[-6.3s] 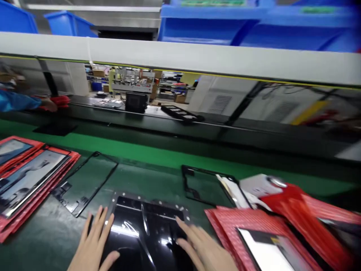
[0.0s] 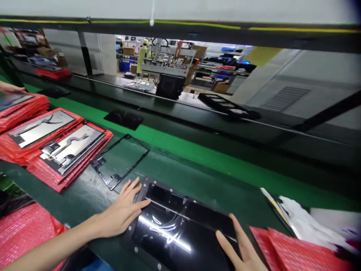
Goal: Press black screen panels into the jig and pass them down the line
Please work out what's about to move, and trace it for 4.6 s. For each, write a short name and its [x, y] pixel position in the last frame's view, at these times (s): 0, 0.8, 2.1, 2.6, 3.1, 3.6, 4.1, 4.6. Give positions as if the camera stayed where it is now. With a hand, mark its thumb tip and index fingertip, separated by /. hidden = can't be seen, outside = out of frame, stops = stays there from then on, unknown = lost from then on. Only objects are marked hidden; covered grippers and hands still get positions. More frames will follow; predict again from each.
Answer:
black screen panel: [183, 232] [185, 236] [170, 231] [173, 232] [176, 233] [182, 239] [181, 238] [188, 233]
left hand: [135, 208]/[151, 200] [142, 229]/[154, 202] unknown
right hand: [219, 229]/[233, 213] [217, 228]/[226, 219] outside/[234, 242] unknown

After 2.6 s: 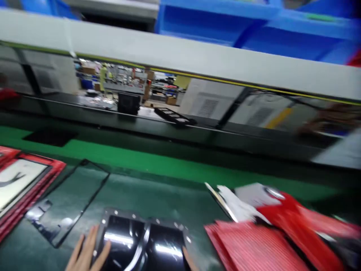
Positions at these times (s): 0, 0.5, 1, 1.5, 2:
black screen panel: outside outside outside outside [142, 270]

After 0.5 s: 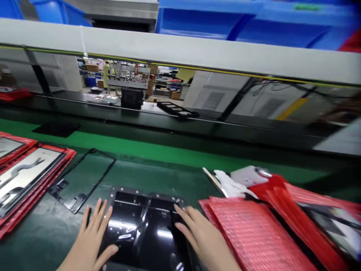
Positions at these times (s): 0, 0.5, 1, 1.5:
black screen panel: [146, 233] [151, 236] [149, 235] [150, 227]
left hand: [118, 243]/[118, 210] [120, 240]/[117, 208] [111, 228]/[114, 209] [118, 208]/[115, 192]
right hand: [184, 231]/[179, 214] [166, 207]/[152, 191] [195, 217]/[189, 216] [205, 217]/[196, 216]

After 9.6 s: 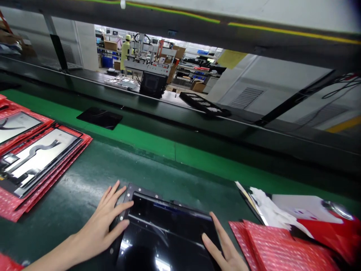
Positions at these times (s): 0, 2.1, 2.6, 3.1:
black screen panel: [166, 239] [155, 243] [153, 241] [160, 249]

